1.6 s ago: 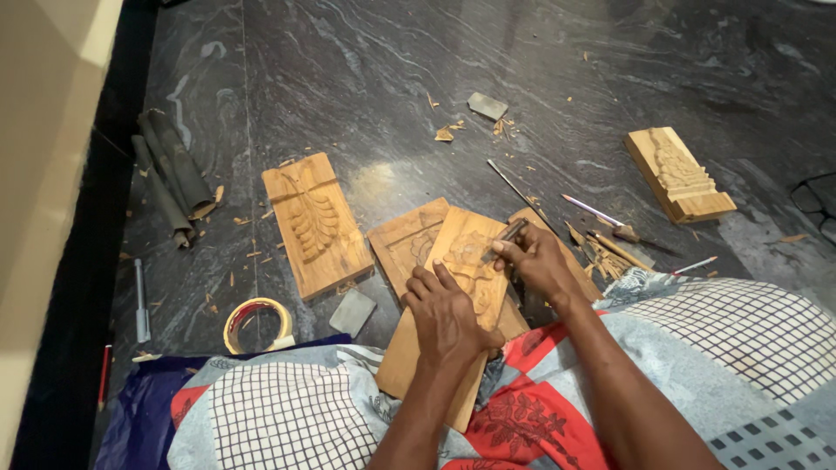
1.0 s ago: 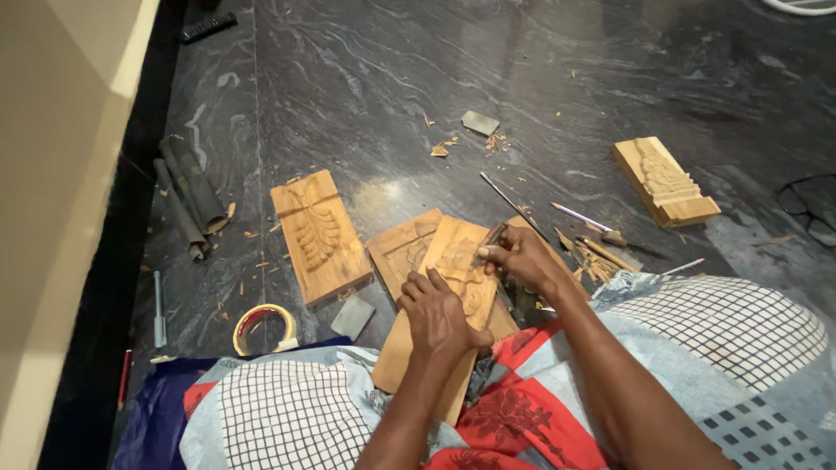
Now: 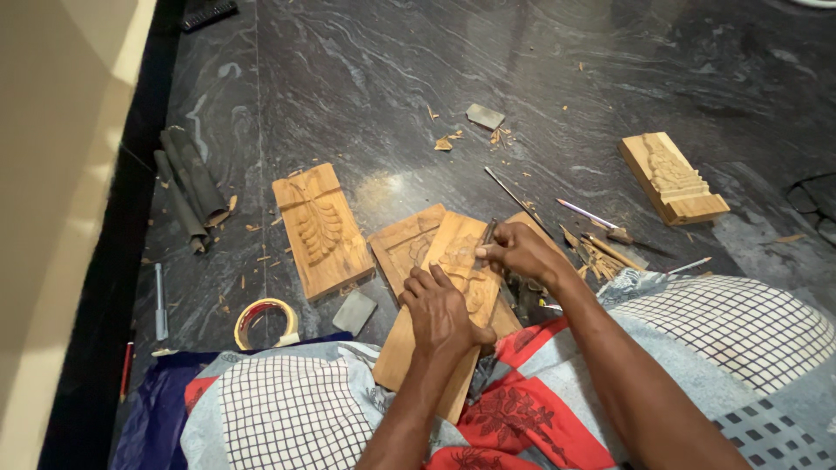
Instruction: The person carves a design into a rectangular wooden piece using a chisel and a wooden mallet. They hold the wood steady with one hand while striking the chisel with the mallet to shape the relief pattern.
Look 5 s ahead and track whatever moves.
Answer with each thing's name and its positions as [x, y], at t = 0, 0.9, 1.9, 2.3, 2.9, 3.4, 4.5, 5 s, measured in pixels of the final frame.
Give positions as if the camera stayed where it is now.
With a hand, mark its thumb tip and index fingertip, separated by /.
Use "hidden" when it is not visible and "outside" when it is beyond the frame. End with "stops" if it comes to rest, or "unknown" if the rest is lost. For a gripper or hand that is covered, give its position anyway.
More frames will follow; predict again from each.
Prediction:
light wooden block with floral relief and a plain end: [440, 313] [430, 285] [431, 271] [431, 272] [432, 267] [443, 267] stops
small metal chisel blade: [486, 240] [511, 290] [473, 304] [474, 306] [463, 295] [504, 281] [490, 297] [494, 288]
left hand: [485, 336]/[427, 271] [416, 275]/[411, 217] [419, 248]/[385, 211] [417, 245]/[388, 215] [415, 245]/[388, 214] [419, 249]/[378, 224] [420, 247]/[385, 218] [420, 249]/[385, 220]
right hand: [478, 252]/[482, 255] [526, 297]/[517, 289] [477, 310]/[474, 300] [474, 310]/[473, 303] [470, 309]/[476, 306] [508, 282]/[506, 275] [491, 323]/[490, 297] [502, 296]/[497, 286]

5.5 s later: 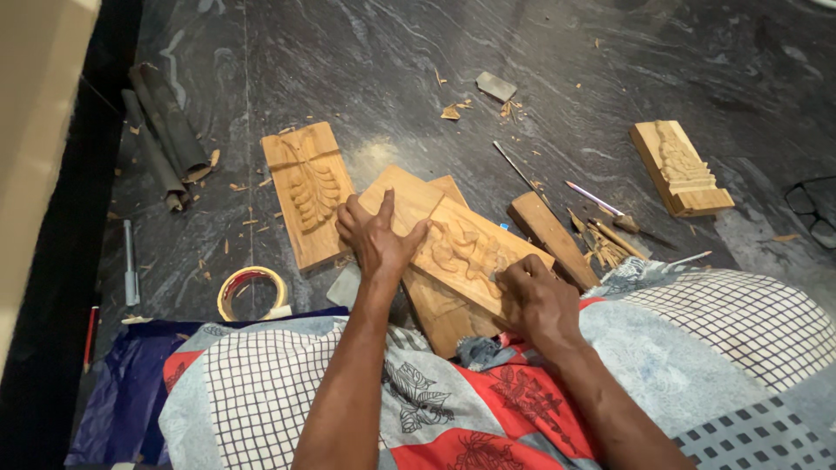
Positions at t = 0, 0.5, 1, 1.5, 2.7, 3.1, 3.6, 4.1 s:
light wooden block with floral relief and a plain end: [448, 244] [446, 245] [449, 243] [448, 244] [444, 241] [435, 249] stops
small metal chisel blade: [499, 275] [505, 267] [500, 273] [500, 274] [490, 268] [511, 269] [505, 267] [481, 271]
right hand: [505, 288]/[502, 279] [512, 272]/[510, 266] [504, 282]/[497, 272] [507, 282]/[503, 272] [496, 274]/[494, 269] [517, 273]/[516, 264] [512, 276]/[508, 263] [486, 278]/[482, 268]

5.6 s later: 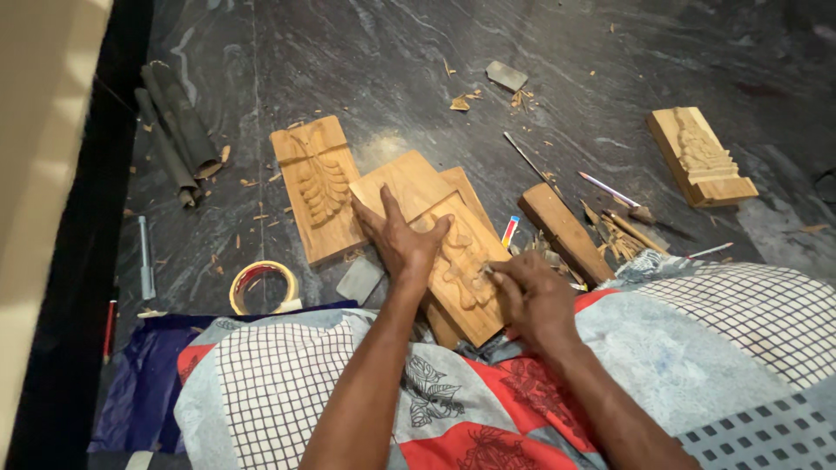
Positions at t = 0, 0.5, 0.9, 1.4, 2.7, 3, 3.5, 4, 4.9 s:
small metal chisel blade: [489, 270] [485, 268] [477, 258] [485, 269] [484, 267] [484, 268] [482, 259] [490, 262] [475, 256]
right hand: [498, 274]/[495, 266] [487, 275]/[485, 270] [482, 266]/[482, 263] [489, 278]/[487, 269] [491, 275]/[487, 266] [489, 272]/[487, 264] [488, 270]/[486, 262] [495, 268]/[494, 260] [481, 265]/[480, 261]

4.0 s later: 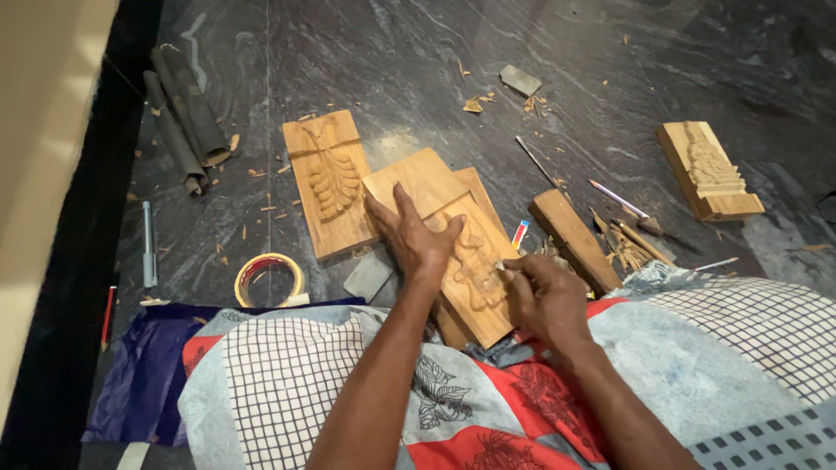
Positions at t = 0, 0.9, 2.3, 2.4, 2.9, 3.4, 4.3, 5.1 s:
small metal chisel blade: [504, 268] [489, 261] [489, 269] [487, 268] [500, 265] [491, 268] stops
right hand: [510, 274]/[508, 266] [495, 271]/[493, 266] [494, 279]/[497, 279] [490, 278]/[494, 277] [507, 271]/[508, 263] [493, 271]/[499, 270] stops

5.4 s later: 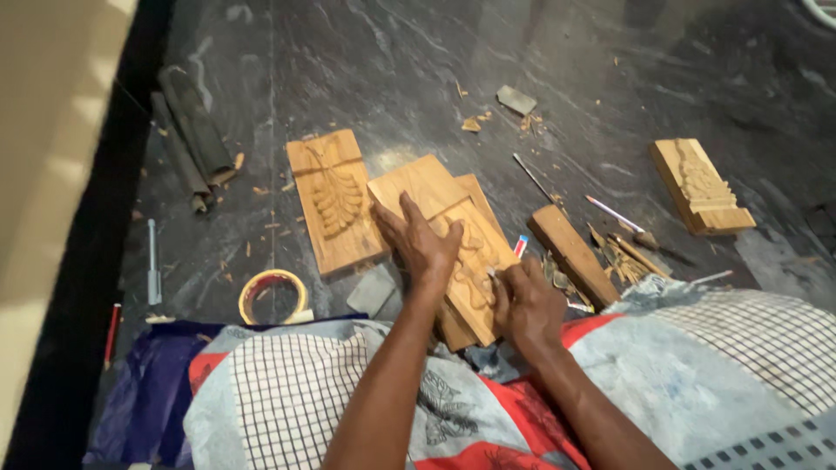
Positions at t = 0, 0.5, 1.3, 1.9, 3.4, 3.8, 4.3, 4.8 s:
small metal chisel blade: [494, 275] [494, 274] [493, 270] [528, 252] [518, 249] [515, 248] [506, 264] [526, 241]
left hand: [460, 222]/[401, 192] [461, 223]/[400, 193] [462, 225]/[401, 196] [448, 238]/[396, 211] [477, 263]/[398, 226] [455, 279]/[405, 222] [441, 210]/[410, 177] [477, 294]/[447, 208]
right hand: [491, 274]/[501, 275] [494, 277]/[502, 277] [494, 278]/[500, 276] [531, 259]/[525, 257] [523, 258]/[519, 253] [518, 258]/[515, 258] [510, 271]/[513, 269] [529, 246]/[530, 236]

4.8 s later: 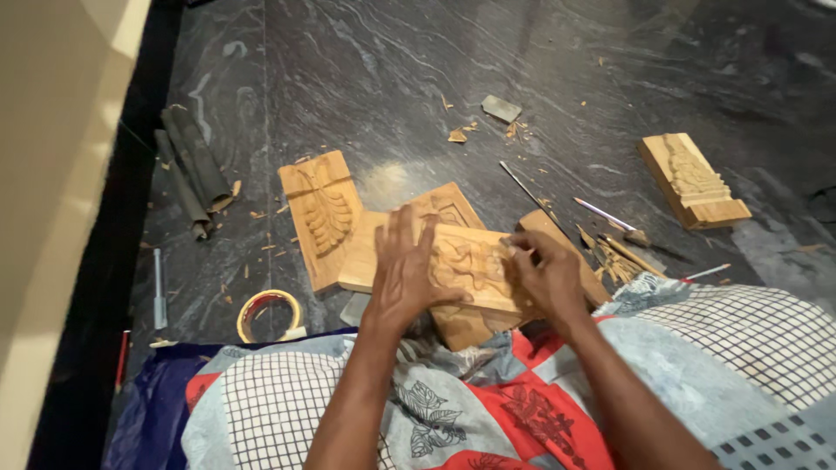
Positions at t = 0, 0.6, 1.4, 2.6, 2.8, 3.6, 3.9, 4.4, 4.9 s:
light wooden block with floral relief and a plain end: [435, 262] [440, 263] [440, 261] [444, 284] [446, 283] [443, 279] stops
small metal chisel blade: [511, 245] [495, 253] hidden [523, 257] [516, 257] [509, 273] [493, 270] [485, 263] [483, 261]
left hand: [464, 300]/[431, 218] [488, 320]/[464, 223] [488, 315]/[463, 221] [480, 327]/[443, 242] [476, 325]/[449, 241] [480, 322]/[452, 234] [484, 314]/[453, 227] [479, 305]/[456, 236] [481, 301]/[453, 229]
right hand: [514, 251]/[515, 240] [497, 255]/[497, 248] [497, 257]/[504, 254] [533, 261]/[531, 255] [530, 265]/[529, 256] [518, 283]/[512, 273] [496, 277]/[501, 272] [486, 270]/[492, 269] [486, 268]/[492, 267]

